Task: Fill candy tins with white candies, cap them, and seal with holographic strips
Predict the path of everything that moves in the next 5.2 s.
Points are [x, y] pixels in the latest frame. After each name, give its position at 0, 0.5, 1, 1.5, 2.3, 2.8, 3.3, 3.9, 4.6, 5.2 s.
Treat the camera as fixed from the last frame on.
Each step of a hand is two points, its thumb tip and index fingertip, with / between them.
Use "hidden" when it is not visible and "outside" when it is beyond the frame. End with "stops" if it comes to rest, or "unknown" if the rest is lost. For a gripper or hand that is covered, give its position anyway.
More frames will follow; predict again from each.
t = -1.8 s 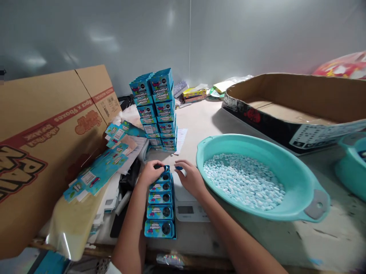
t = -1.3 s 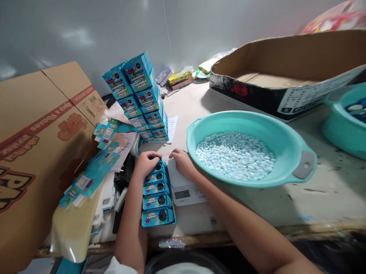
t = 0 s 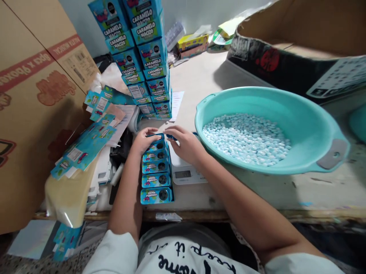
round blue cap: hidden [167, 143] [176, 135] [180, 135] [168, 143] [160, 146] [153, 149] [159, 147] stops
round blue cap: [170, 137] [158, 144] [160, 137] stops
left hand: [161, 137]/[158, 132] [157, 141]/[160, 135] [162, 145]/[160, 134] [161, 150]/[158, 137] [156, 135]/[155, 129] [159, 151]/[149, 141] [158, 154]/[151, 147] [158, 153]/[152, 148] [157, 155]/[157, 149] [157, 151]/[159, 144]
right hand: [170, 139]/[160, 135] [161, 145]/[154, 141] [169, 135]/[164, 131] [174, 133]/[168, 129] [162, 144]/[153, 137] [159, 154]/[143, 141] [159, 152]/[148, 133] [159, 150]/[156, 136] [160, 154]/[157, 135] [161, 156]/[157, 136]

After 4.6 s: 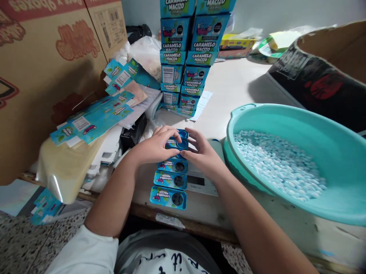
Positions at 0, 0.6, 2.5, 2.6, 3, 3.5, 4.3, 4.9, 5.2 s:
left hand: [176, 151]/[178, 145] [177, 147]/[180, 140] [181, 139]/[178, 127] [181, 138]/[177, 126] [179, 142]/[175, 124] [178, 149]/[175, 124] [178, 148]/[175, 125] [181, 150]/[185, 135] [181, 165]/[187, 143]
right hand: [180, 151]/[181, 129] [179, 154]/[180, 130] [200, 142]/[196, 149] unknown

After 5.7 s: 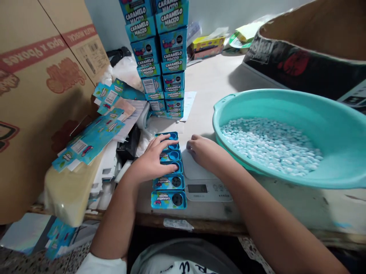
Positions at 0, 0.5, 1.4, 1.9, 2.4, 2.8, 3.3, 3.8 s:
left hand: [175, 167]/[178, 144] [175, 171]/[180, 131] [178, 165]/[177, 145] [179, 167]/[180, 144] [178, 166]/[179, 138] [178, 159]/[164, 119] [169, 150]/[168, 144] [169, 149]/[167, 147]
right hand: [192, 148]/[189, 152] [222, 126]/[213, 123] outside unknown

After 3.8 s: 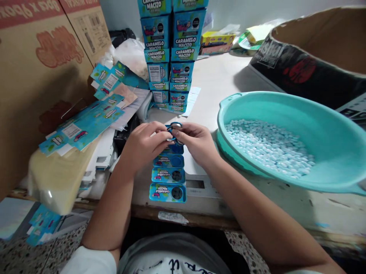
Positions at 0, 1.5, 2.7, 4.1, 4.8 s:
round blue cap: [171, 140] [176, 161] stops
round blue cap: [176, 126] hidden [178, 172] hidden [178, 175]
round blue cap: hidden [193, 155] hidden hidden [205, 159]
left hand: [173, 141]/[170, 139] [171, 146]/[179, 147] [174, 142]/[176, 136] [171, 132]/[174, 129] [169, 137]/[171, 130]
right hand: [170, 131]/[170, 130] [191, 133]/[179, 133] [174, 168]/[176, 171] unknown

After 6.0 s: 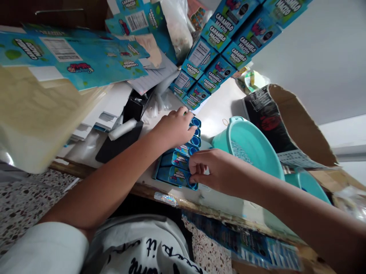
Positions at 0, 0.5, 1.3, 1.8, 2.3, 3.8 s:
left hand: [191, 126]/[191, 120] [191, 126]/[190, 119] [193, 124]/[193, 118] [193, 125]/[192, 117] [191, 128]/[192, 117] [194, 137]/[190, 112]
right hand: [189, 177]/[197, 178] [190, 176]/[197, 171] [194, 147]/[198, 141] [193, 151]/[193, 141] [193, 149]/[192, 141] [192, 145]/[189, 143]

